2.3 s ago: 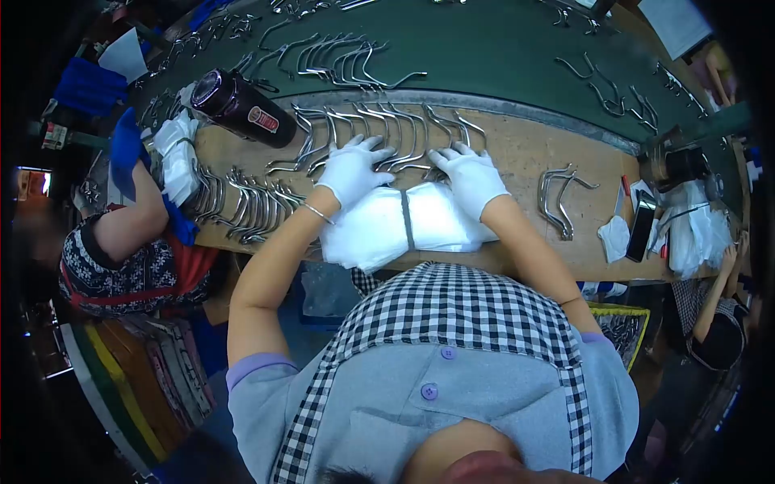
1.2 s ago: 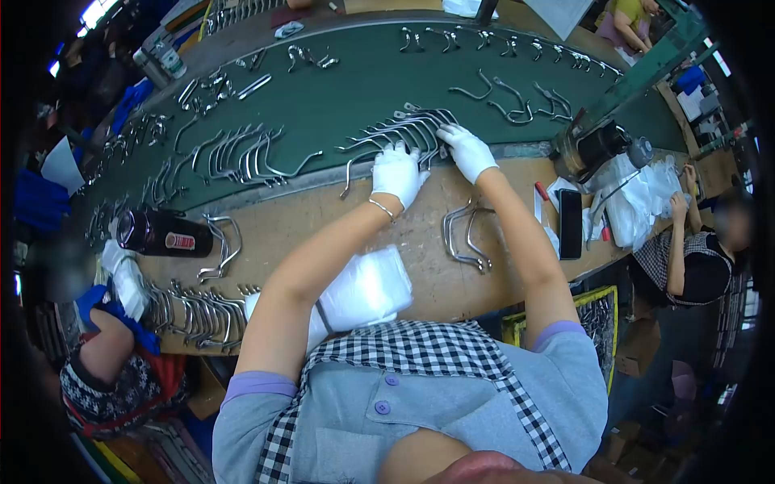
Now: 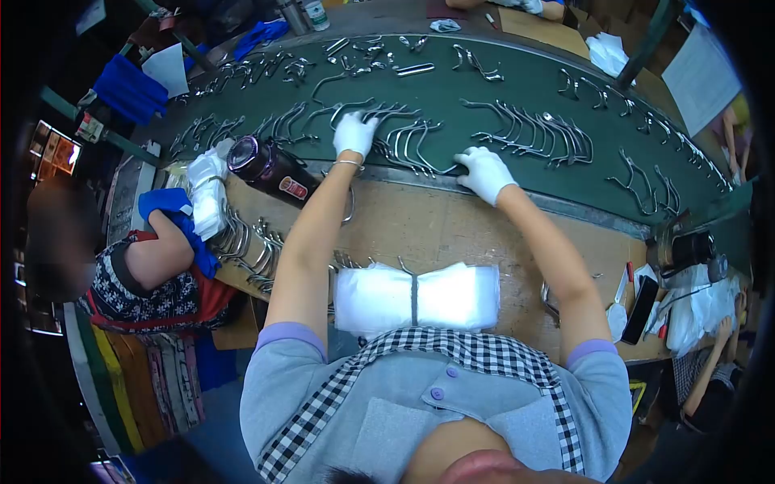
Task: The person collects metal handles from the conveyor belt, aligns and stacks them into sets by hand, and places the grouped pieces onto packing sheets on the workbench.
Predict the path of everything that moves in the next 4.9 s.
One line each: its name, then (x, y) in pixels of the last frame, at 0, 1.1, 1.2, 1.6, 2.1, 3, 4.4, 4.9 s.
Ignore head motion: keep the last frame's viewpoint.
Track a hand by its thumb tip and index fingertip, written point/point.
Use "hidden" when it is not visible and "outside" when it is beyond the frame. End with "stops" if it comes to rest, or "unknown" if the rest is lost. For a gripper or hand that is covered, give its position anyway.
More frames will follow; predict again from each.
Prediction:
bunch of curved chrome handles: (409, 145) (445, 178) (463, 187) (479, 210) (483, 223) (475, 230) (465, 211) (456, 188)
left hand: (377, 119)/(363, 114) (388, 145)/(386, 136) (410, 149)/(406, 134) (459, 202)/(468, 201) (468, 214)/(488, 215) (468, 191)/(498, 219) (444, 175)/(480, 188) (465, 237)/(473, 214)
right hand: (464, 176)/(462, 160) (451, 200)/(441, 191) (465, 212)/(452, 193) (483, 245)/(481, 228) (486, 257)/(487, 246) (541, 290)/(546, 283) (488, 156)/(493, 165) (471, 215)/(440, 224)

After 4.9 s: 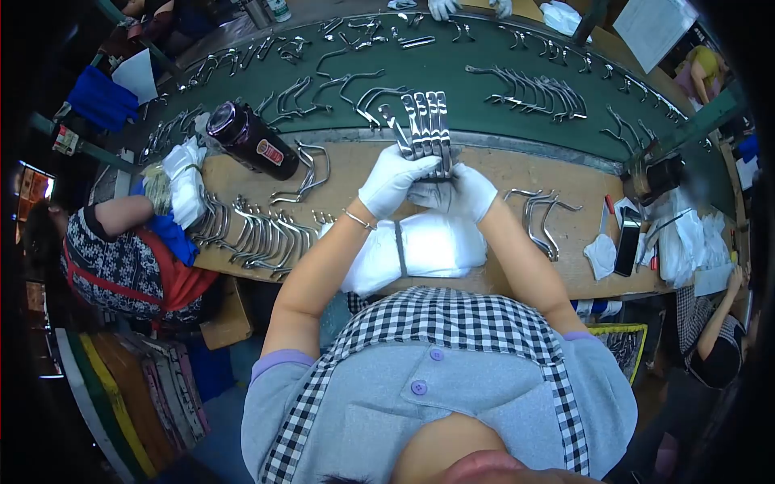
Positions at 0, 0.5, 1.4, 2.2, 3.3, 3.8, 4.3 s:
bunch of curved chrome handles: (426, 136) (411, 179) (387, 178) (330, 171) (340, 170) stops
bunch of curved chrome handles: (373, 103) (373, 103) (373, 103) (373, 103) (392, 92) (416, 91) (420, 99)
left hand: (439, 159)/(444, 142) (421, 223)/(427, 204) (376, 178)/(380, 174) (315, 143)/(313, 132) (372, 98)/(367, 102) (368, 72)/(357, 73) (364, 92)/(353, 90)
right hand: (443, 152)/(414, 165) (411, 172)/(397, 167) (385, 172)/(378, 173) (363, 137)/(377, 128) (399, 110)/(402, 114) (425, 120)/(433, 114) (433, 127)/(437, 125)

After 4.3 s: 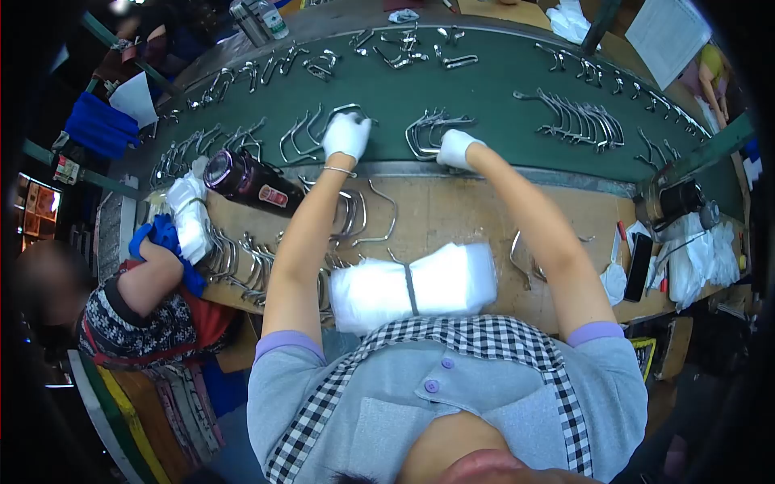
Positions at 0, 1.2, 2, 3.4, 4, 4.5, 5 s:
bunch of curved chrome handles: (430, 133) (493, 206) (486, 204) (490, 223) (490, 211) (492, 221) (493, 226)
left hand: (369, 122)/(357, 119) (479, 195)/(489, 200) (457, 165)/(487, 176) (477, 219)/(475, 192) (501, 216)/(500, 190) (450, 163)/(507, 186) (475, 184)/(510, 190)
right hand: (444, 160)/(448, 156) (496, 227)/(498, 214) (488, 230)/(493, 216) (463, 168)/(455, 155) (470, 280)/(479, 244) (519, 302)/(536, 281) (530, 282)/(580, 273)

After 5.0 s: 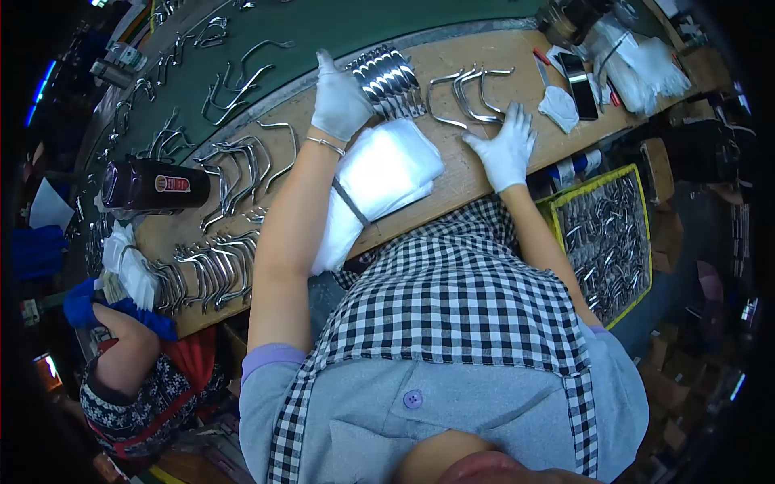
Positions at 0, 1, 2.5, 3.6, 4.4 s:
bunch of curved chrome handles: (386, 82) (383, 88) (589, 188) hidden hidden
bunch of curved chrome handles: (232, 91) (232, 91) hidden hidden (259, 71)
left hand: (345, 52)/(391, 49) (335, 54)/(379, 51) (602, 123)/(613, 179) (230, 147)/(261, 131) (198, 121)/(189, 119)
right hand: (468, 134)/(516, 102) (458, 133)/(451, 135) (562, 232)/(548, 218) (596, 187)/(603, 179) (270, 51)/(287, 42)

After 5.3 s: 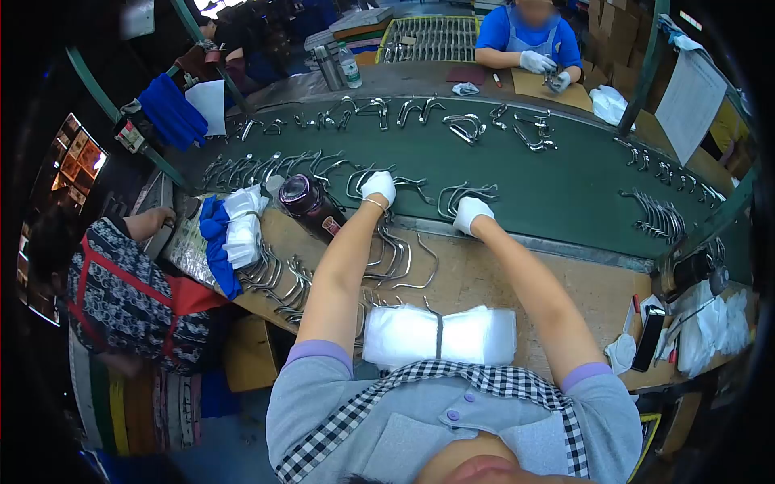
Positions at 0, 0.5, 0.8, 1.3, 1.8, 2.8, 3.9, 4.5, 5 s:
bunch of curved chrome handles: (463, 198) (486, 227) (530, 260) (532, 287) (551, 293) (562, 295) (547, 288) (544, 297) (549, 299)
left hand: (389, 183)/(387, 184) (413, 171)/(412, 173) (486, 204)/(491, 205) (529, 259)/(529, 270) (544, 272)/(552, 280) (569, 300)/(568, 292) (537, 239)/(564, 270) (545, 247)/(567, 287) (544, 247)/(572, 287)
right hand: (463, 218)/(463, 216) (482, 237)/(483, 238) (526, 264)/(521, 249) (531, 301)/(533, 291) (545, 315)/(546, 306) (571, 304)/(589, 291) (544, 348)/(554, 326) (575, 330)/(579, 326) (546, 328)/(548, 318)

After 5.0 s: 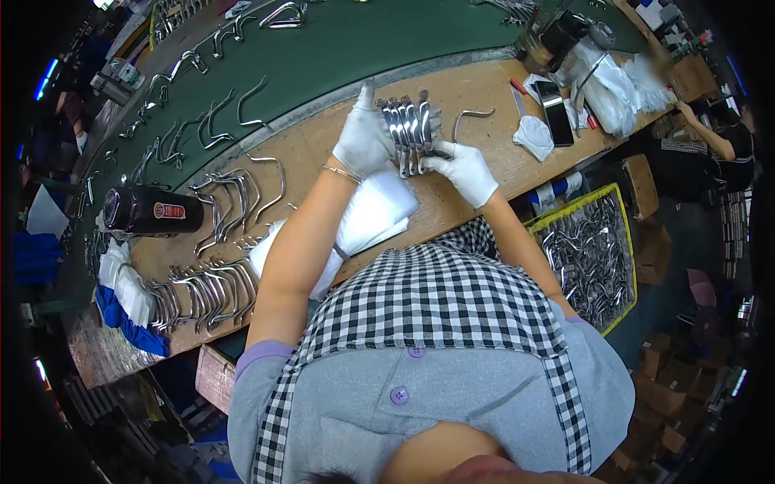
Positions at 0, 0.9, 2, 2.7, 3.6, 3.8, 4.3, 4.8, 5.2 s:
bunch of curved chrome handles: (408, 131) (406, 120) (402, 123) (397, 97) (407, 113) (409, 123) (411, 111) (435, 63) (414, 56)
single curved chrome handle: hidden hidden hidden hidden hidden hidden hidden (366, 100) (418, 151)
left hand: (363, 83)/(427, 104) (403, 103)/(412, 112) (360, 82)/(408, 98) (420, 122)/(423, 112) (425, 116)/(424, 106) (426, 123)/(424, 111) (417, 106)/(419, 109) (375, 97)/(389, 109) (417, 123)/(415, 122)
right hand: (427, 163)/(425, 152) (413, 153)/(412, 148) (417, 148)/(425, 144) (413, 118)/(391, 125) (406, 108)/(390, 111) (404, 117)/(389, 120) (410, 107)/(393, 110) (439, 41)/(433, 34) (412, 36)/(403, 31)

